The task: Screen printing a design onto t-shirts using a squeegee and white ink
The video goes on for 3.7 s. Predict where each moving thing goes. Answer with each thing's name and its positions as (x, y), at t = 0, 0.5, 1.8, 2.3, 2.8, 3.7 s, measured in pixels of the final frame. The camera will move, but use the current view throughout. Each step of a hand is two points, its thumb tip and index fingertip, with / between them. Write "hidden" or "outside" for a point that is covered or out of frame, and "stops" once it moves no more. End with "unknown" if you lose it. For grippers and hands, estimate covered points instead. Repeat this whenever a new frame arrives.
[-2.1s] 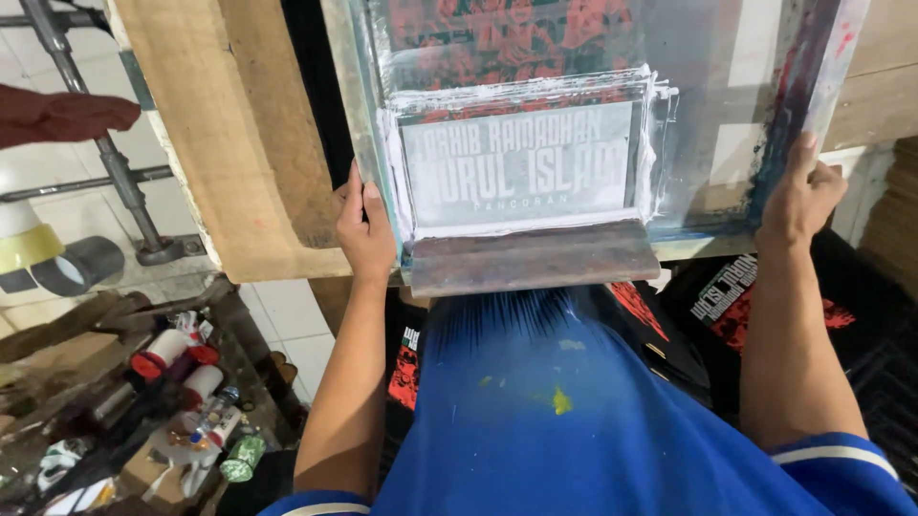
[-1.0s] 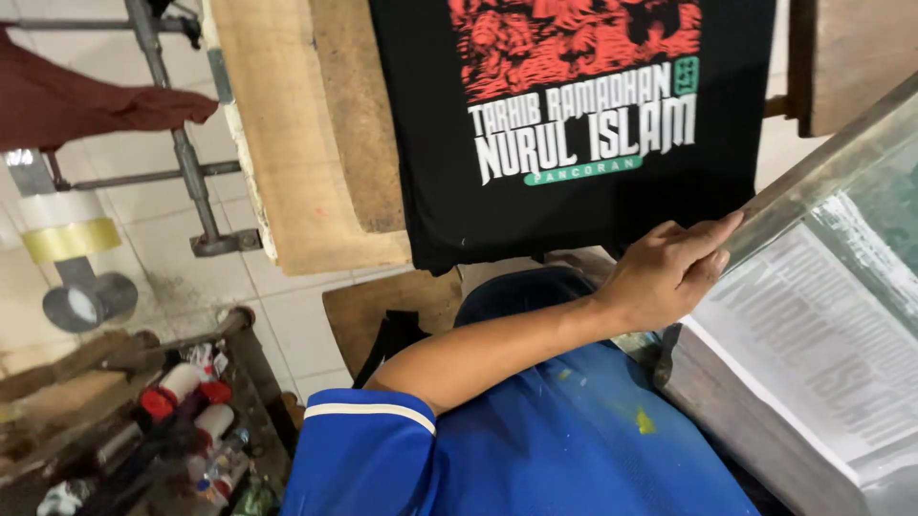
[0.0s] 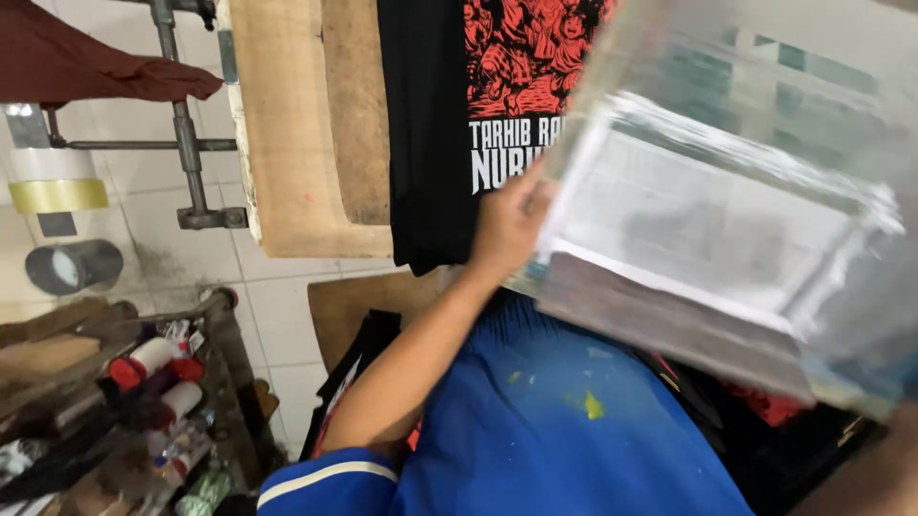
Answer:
screen printing frame: (753, 172) (634, 126) (624, 129) stops
left hand: (548, 191)/(549, 155) (433, 180)/(418, 159) (440, 181)/(423, 158) (438, 176)/(424, 156) (440, 182)/(424, 159) (433, 185)/(419, 163)
right hand: outside/(915, 229) (817, 165)/(817, 209) (815, 156)/(792, 146) unknown

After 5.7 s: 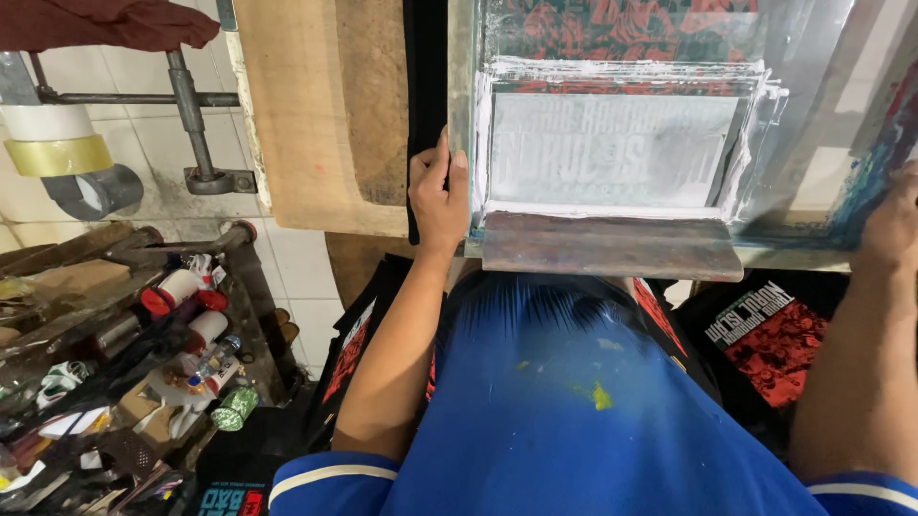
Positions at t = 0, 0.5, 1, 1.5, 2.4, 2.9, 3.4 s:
screen printing frame: (681, 107) (687, 103) (682, 98) (679, 84) (679, 86) (665, 95) (670, 94)
wooden squeegee: (611, 248) (623, 220) (628, 217) (644, 71) (625, 195) (608, 199) (641, 102)
left hand: (454, 160)/(439, 131) (461, 153)/(441, 122) (455, 147)/(445, 111) (457, 149)/(446, 113) (460, 146)/(451, 111) (454, 143)/(443, 107) (451, 144)/(444, 106)
right hand: (903, 162)/(883, 160) (599, 233)/(609, 208) (611, 226)/(615, 212) (668, 59)/(630, 55) (608, 199)/(601, 196) (599, 195)/(587, 189) (637, 109)/(620, 104)

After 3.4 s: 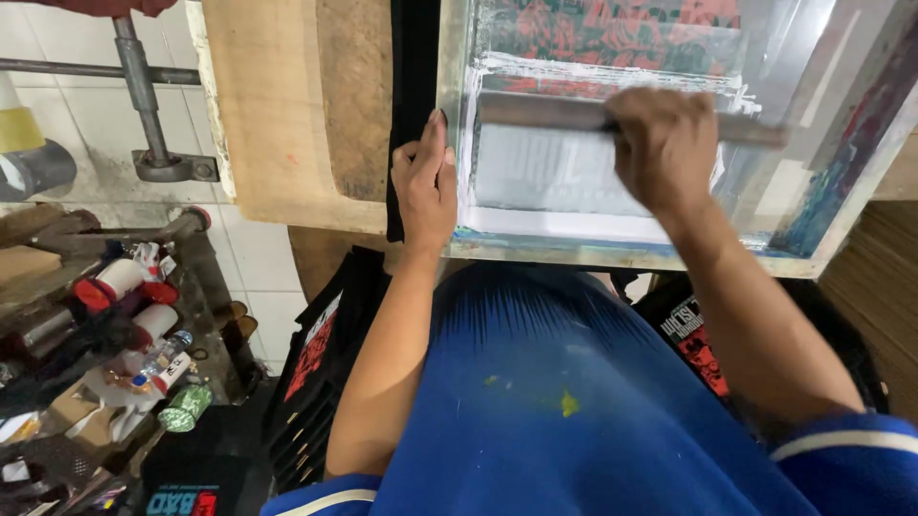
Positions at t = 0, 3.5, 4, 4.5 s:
screen printing frame: (660, 115) (789, 427) (828, 330) (714, 124)
wooden squeegee: (631, 120) (595, 251) stops
left hand: (443, 152)/(437, 114) (680, 341)/(714, 300) (651, 266)/(673, 216) (466, 150)/(456, 115)

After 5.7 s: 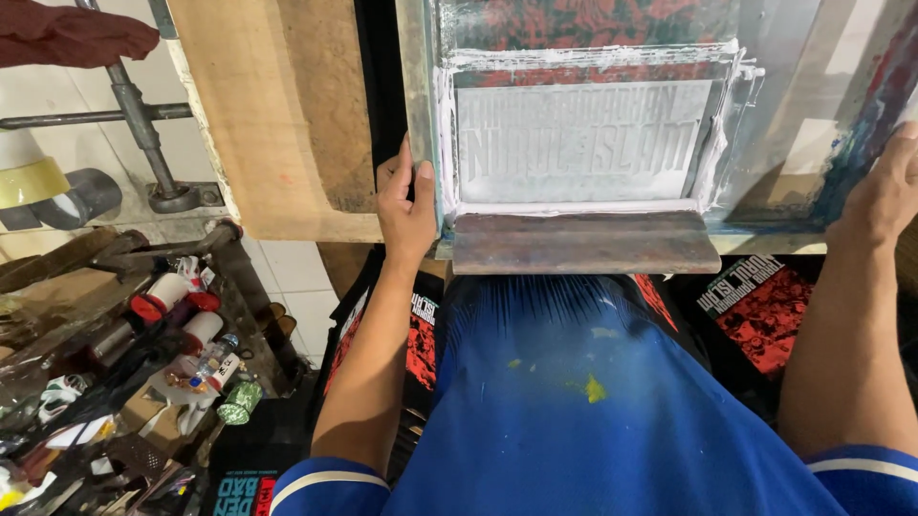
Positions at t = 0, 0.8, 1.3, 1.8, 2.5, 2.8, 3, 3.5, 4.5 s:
left hand: (425, 171)/(403, 139) (423, 164)/(407, 136) (423, 163)/(404, 136) (421, 153)/(405, 114) (424, 132)/(405, 90) (424, 129)/(406, 90) stops
right hand: (911, 130)/(886, 117) (913, 131)/(881, 175) (907, 132)/(885, 191) (885, 212)/(851, 179) (813, 206)/(787, 190) (797, 205)/(773, 200) (795, 205)/(769, 198) (800, 204)/(776, 204) (791, 203)/(771, 198)

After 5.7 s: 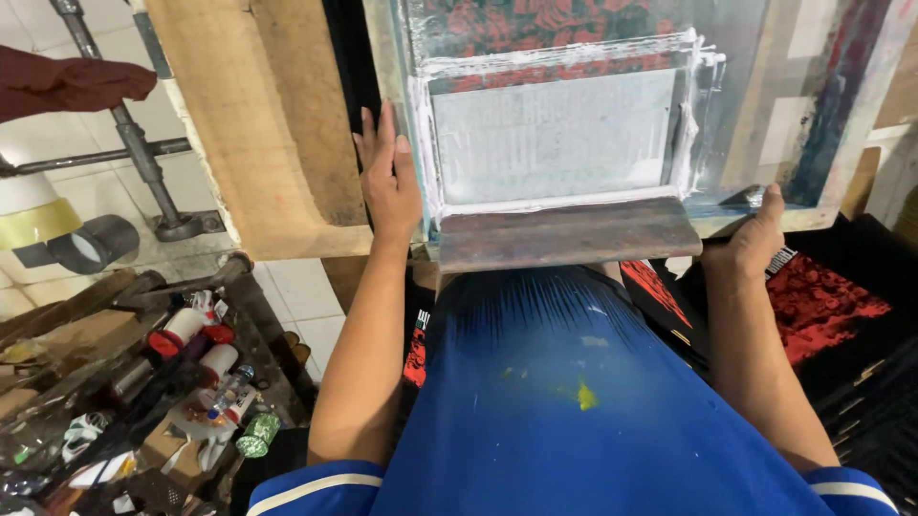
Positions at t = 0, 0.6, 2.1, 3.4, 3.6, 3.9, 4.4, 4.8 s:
screen printing frame: (624, 93) (616, 96) (622, 152) stops
right hand: (773, 186)/(755, 186) (769, 187)/(749, 187) (539, 250)/(531, 251) (515, 260)/(527, 265) (514, 256)/(521, 264) (512, 251)/(518, 266) (514, 246)/(517, 264) (513, 248)/(511, 259)

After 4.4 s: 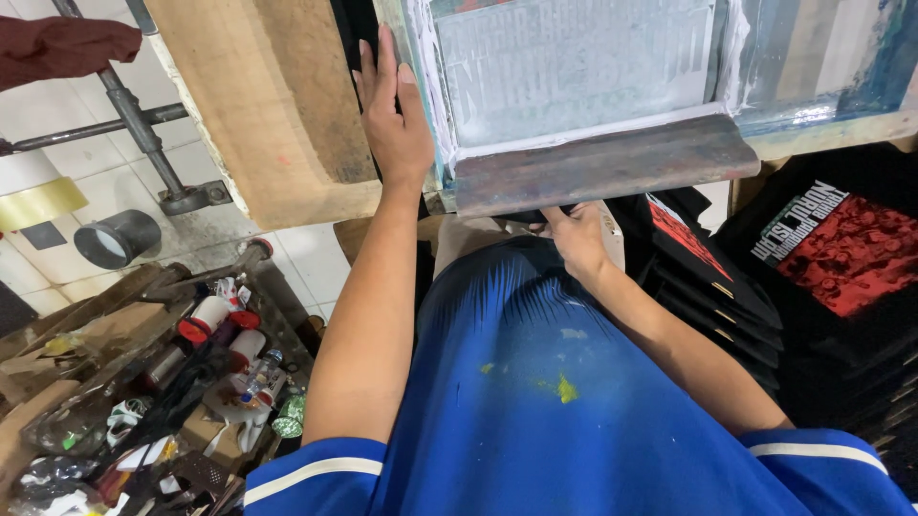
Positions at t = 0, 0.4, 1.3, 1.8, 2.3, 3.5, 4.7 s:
screen printing frame: (667, 54) (669, 52) (655, 31) (649, 27) (656, 26) stops
right hand: (538, 194)/(542, 213) (537, 195)/(535, 208) (560, 243)/(567, 244) (599, 209)/(591, 199) (604, 210)/(608, 214) (603, 209)/(608, 209) (864, 115)/(836, 102)

